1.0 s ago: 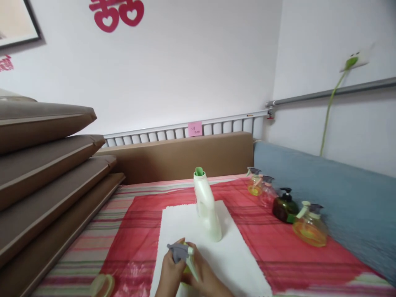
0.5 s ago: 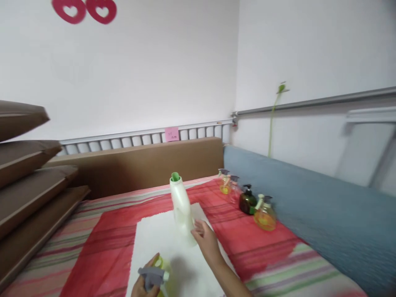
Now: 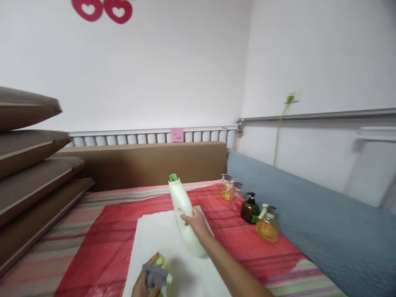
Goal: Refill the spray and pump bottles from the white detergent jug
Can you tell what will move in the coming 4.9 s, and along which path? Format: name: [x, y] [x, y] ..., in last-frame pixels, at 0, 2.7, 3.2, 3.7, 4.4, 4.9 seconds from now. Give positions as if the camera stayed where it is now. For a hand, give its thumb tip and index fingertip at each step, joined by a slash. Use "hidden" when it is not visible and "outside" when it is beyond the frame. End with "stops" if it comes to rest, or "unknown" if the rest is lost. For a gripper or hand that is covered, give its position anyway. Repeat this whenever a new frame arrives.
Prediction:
white detergent jug: [186, 214] [216, 243] [214, 243] [212, 243] stops
yellow-green ribbed spray bottle: [163, 271] [170, 288] [170, 286] [170, 288] stops
grey trigger spray head with tube: [157, 275] [169, 274] stops
left hand: [163, 276]/[160, 256] [168, 285]/[165, 256] stops
right hand: [182, 212]/[184, 213] [210, 229]/[216, 226] unknown

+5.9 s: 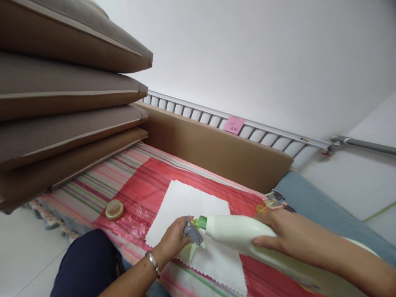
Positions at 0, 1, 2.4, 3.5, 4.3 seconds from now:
white detergent jug: [262, 241] [262, 240] [261, 238] [251, 226] [218, 191]
yellow-green ribbed spray bottle: [189, 243] [189, 243] [189, 243] [187, 238] [188, 231]
grey trigger spray head with tube: [193, 233] [193, 234] [193, 234] [187, 228] [183, 224]
left hand: [190, 239]/[193, 218] [189, 238]/[193, 219] [189, 239]/[193, 219] [189, 233]/[190, 215] [189, 229]/[187, 212]
right hand: [254, 238]/[259, 238] [255, 239]/[258, 237] [254, 237]/[258, 234] [265, 216]/[264, 224] [219, 210]/[223, 205]

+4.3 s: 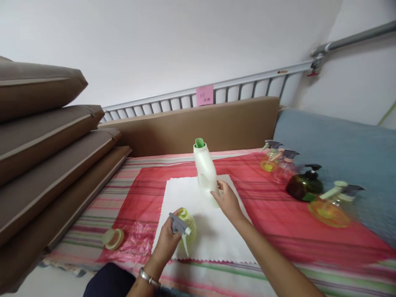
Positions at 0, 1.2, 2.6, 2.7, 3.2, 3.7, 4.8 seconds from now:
yellow-green ribbed spray bottle: [187, 229] [189, 234] [216, 236] [216, 236] [220, 238] [224, 236] [230, 250]
grey trigger spray head with tube: [180, 224] [183, 217] [166, 186] [171, 188] [203, 209] stops
left hand: [187, 227]/[182, 210] [187, 222]/[186, 213] [176, 174]/[180, 168] [181, 176]/[183, 170] [215, 201]/[212, 193] [220, 206]/[221, 204] [224, 207]/[223, 221]
right hand: [213, 192]/[216, 185] [217, 244]/[214, 238] [228, 229]/[214, 227] [227, 229]/[214, 227] [230, 230]/[216, 225] [236, 229]/[219, 226] [240, 230]/[213, 239]

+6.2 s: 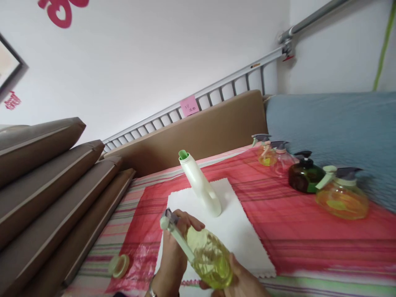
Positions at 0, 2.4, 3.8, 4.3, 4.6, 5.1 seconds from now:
yellow-green ribbed spray bottle: [209, 257] [201, 249] [212, 275] [336, 250] [353, 244] [376, 237]
grey trigger spray head with tube: hidden [205, 236] [213, 233] [320, 204] [343, 201] [374, 197]
right hand: [225, 249]/[202, 251] [195, 261]/[189, 230] [219, 248]/[207, 213] [312, 202]/[319, 204] unknown

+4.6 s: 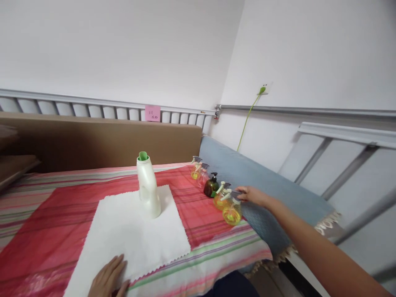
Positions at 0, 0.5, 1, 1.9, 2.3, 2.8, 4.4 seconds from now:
left hand: [127, 282]/[125, 262] [127, 280]/[126, 262] [126, 281]/[126, 262] [84, 255]/[66, 227] [62, 244]/[43, 210] [73, 244]/[61, 214] [149, 191]/[146, 189]

